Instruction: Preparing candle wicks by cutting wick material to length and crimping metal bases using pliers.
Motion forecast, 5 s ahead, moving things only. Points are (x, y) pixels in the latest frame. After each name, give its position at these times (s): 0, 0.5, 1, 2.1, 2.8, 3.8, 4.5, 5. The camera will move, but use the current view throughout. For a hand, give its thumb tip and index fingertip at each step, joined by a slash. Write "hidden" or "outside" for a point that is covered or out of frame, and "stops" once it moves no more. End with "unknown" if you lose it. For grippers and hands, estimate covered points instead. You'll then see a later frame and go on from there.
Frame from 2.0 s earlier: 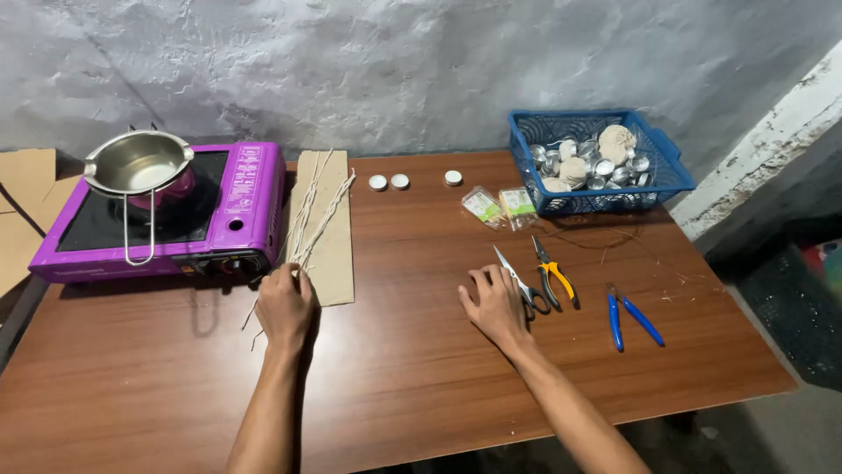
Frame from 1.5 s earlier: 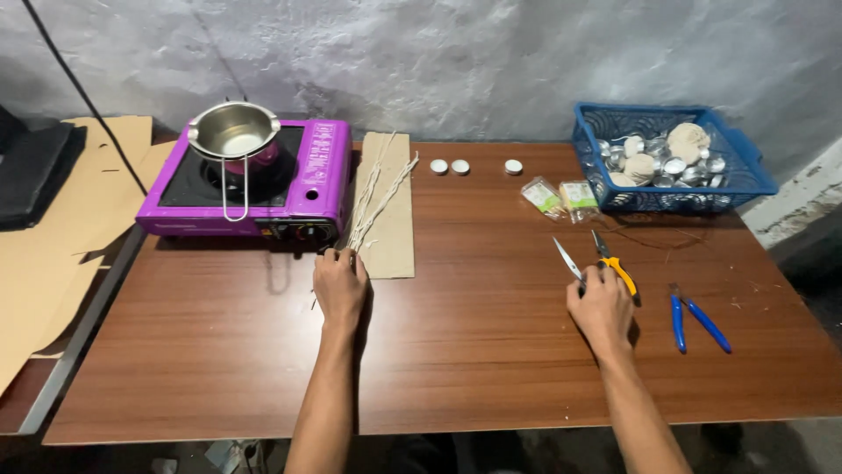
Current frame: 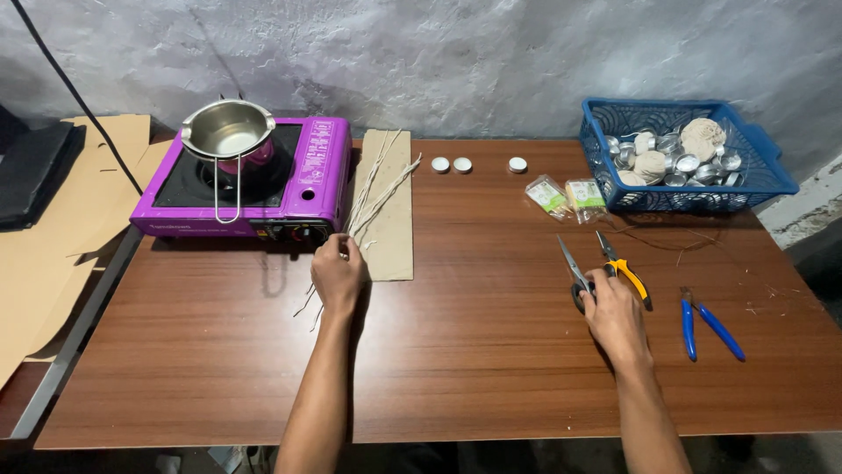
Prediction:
black-handled scissors: (579, 274) (577, 275) (577, 275) (585, 253) (587, 257) (569, 263) (534, 282) (532, 283)
long white wick string: hidden (355, 237) (354, 234) (420, 247) (390, 250) (420, 266) (425, 273) (428, 275)
left hand: (348, 241)/(348, 241) (349, 250)/(346, 246) (346, 252)/(346, 249) (408, 256)/(408, 251) (403, 246)/(417, 231) (436, 266)/(440, 253) (456, 272)/(451, 272) (458, 274)/(454, 277)
right hand: (584, 295)/(589, 278) (582, 296)/(586, 280) (582, 296)/(584, 280) (587, 275)/(594, 260) (579, 276)/(591, 258) (564, 279)/(573, 270) (531, 297)/(536, 300) (530, 298)/(534, 301)

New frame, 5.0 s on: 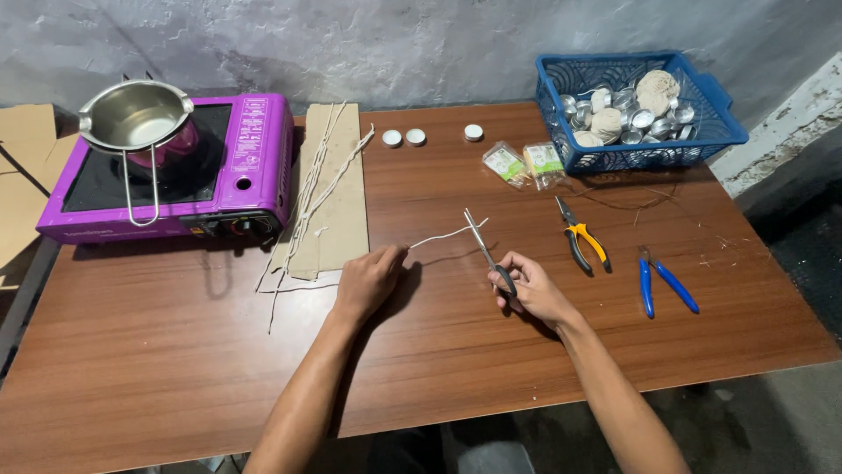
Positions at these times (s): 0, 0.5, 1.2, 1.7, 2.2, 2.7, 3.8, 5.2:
black-handled scissors: (489, 258) (490, 256) (488, 264) (488, 265) (488, 264) (488, 262) (536, 232) (544, 247)
long white wick string: (378, 262) (377, 262) (379, 268) (381, 268) (383, 269) (381, 268) (322, 259) (324, 254)
left hand: (409, 257)/(405, 261) (408, 258)/(407, 262) (414, 264)/(411, 265) (412, 266)/(409, 265) (414, 266)/(411, 264) (412, 272)/(412, 262) (354, 240)/(357, 221) (368, 255)/(367, 240)
right hand: (487, 274)/(492, 275) (488, 275)/(493, 275) (489, 274)/(496, 282) (488, 273)/(496, 284) (489, 271)/(497, 283) (489, 270)/(496, 282) (540, 256)/(553, 242) (541, 190)/(532, 193)

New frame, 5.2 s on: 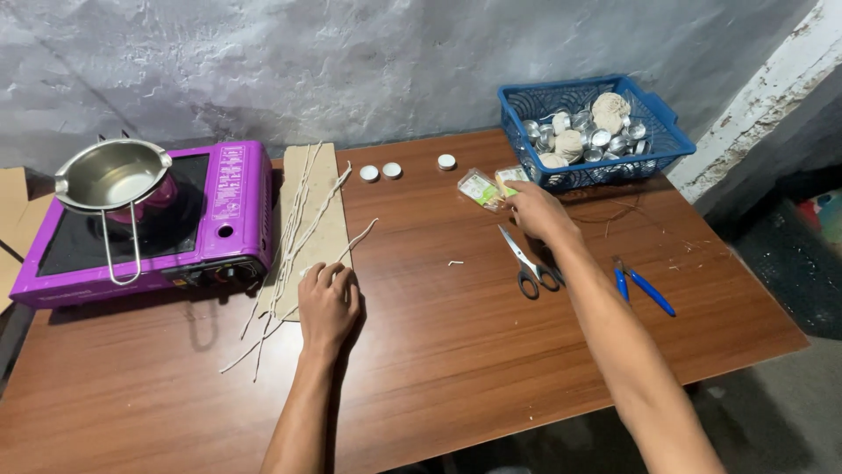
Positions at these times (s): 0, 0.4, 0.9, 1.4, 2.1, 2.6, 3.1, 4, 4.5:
left hand: (353, 286)/(351, 270) (353, 282)/(352, 270) (352, 282)/(352, 271) (351, 283)/(352, 271) (350, 282)/(353, 271) (351, 282)/(353, 271) (350, 281)/(353, 271) (350, 281)/(352, 269) (390, 288)/(387, 262)
right hand: (515, 209)/(506, 212) (511, 207)/(501, 202) (503, 219)/(492, 209) (503, 216)/(488, 206) (504, 214)/(499, 212) (500, 214)/(506, 212) (511, 213)/(515, 214) (517, 206)/(521, 210) (463, 275)/(464, 271)

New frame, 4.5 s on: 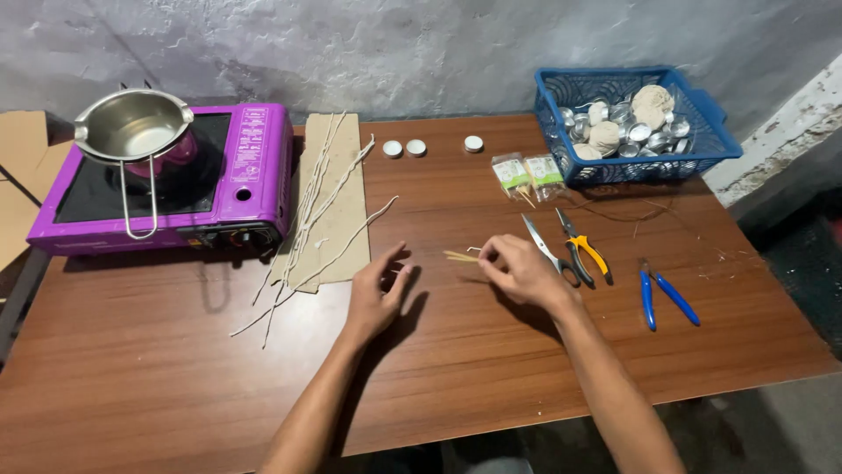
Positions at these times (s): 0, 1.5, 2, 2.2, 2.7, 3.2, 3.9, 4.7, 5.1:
short white wick piece: (474, 249) (474, 249) (474, 249) (474, 249) (474, 249) (472, 248) (465, 258) (454, 270) (454, 271)
wooden toothpicks: (463, 257) (444, 282) (446, 279) (444, 281) (441, 279) (430, 266) (436, 268) (438, 276) (439, 277)
left hand: (408, 270)/(407, 244) (430, 289)/(433, 281) (437, 289)/(442, 280) (435, 293)/(437, 284) (424, 286)/(425, 283) (419, 280)/(419, 281) (421, 280)/(423, 280) (422, 285)/(424, 283) (423, 288)/(425, 286)
right hand: (483, 264)/(485, 260) (459, 278)/(452, 274) (465, 278)/(458, 272) (463, 278)/(457, 274) (483, 256)/(478, 242) (481, 250)/(483, 248) (471, 260)/(471, 259) (460, 273)/(457, 268) (461, 277)/(461, 272)

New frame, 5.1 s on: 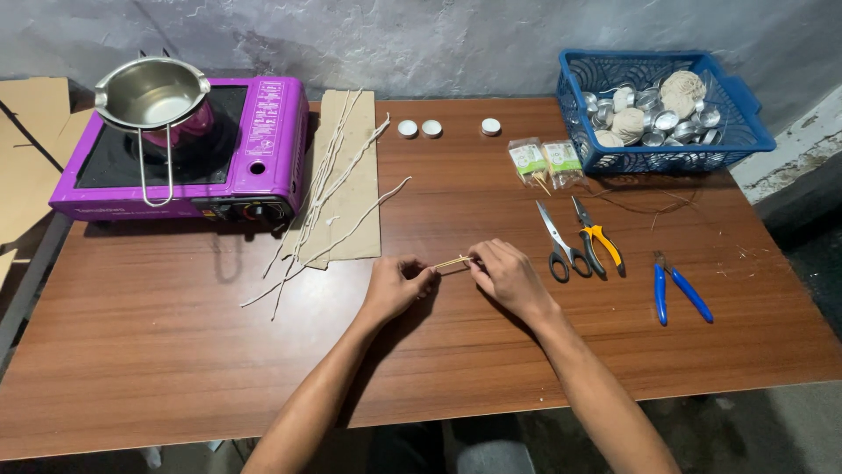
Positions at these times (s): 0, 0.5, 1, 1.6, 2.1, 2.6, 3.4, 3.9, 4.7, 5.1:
short white wick piece: (464, 258) (467, 257) (464, 259) (451, 261) stops
left hand: (432, 273)/(435, 271) (434, 272)/(434, 272) (433, 271)/(434, 270) (431, 269)/(433, 269) (430, 270)/(432, 270) (429, 270)/(431, 270) (428, 272)/(431, 272) (428, 275)/(434, 273) (428, 274)/(433, 274) (441, 272)/(447, 257)
right hand: (471, 264)/(472, 259) (472, 265)/(473, 258) (469, 267)/(471, 259) (455, 270)/(462, 271) (452, 274)/(456, 257) (458, 269)/(456, 263) (459, 269)/(451, 258) (456, 271)/(450, 267) stops

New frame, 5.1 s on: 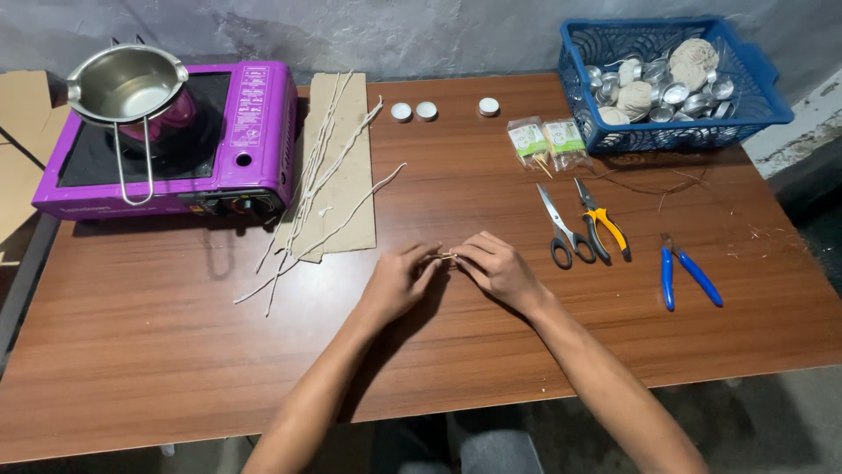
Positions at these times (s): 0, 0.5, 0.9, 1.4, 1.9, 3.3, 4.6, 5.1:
left hand: (439, 263)/(446, 247) (441, 265)/(445, 256) (442, 269)/(443, 262) (441, 269)/(444, 269) (445, 265)/(447, 265) (440, 267)/(443, 270) (441, 264)/(446, 262) (436, 260)/(443, 258)
right hand: (455, 259)/(451, 255) (457, 258)/(451, 255) (456, 261)/(452, 258) (457, 261)/(452, 261) (456, 260)/(451, 254) (459, 261)/(454, 259) (464, 257)/(463, 246) (591, 211)/(595, 205)

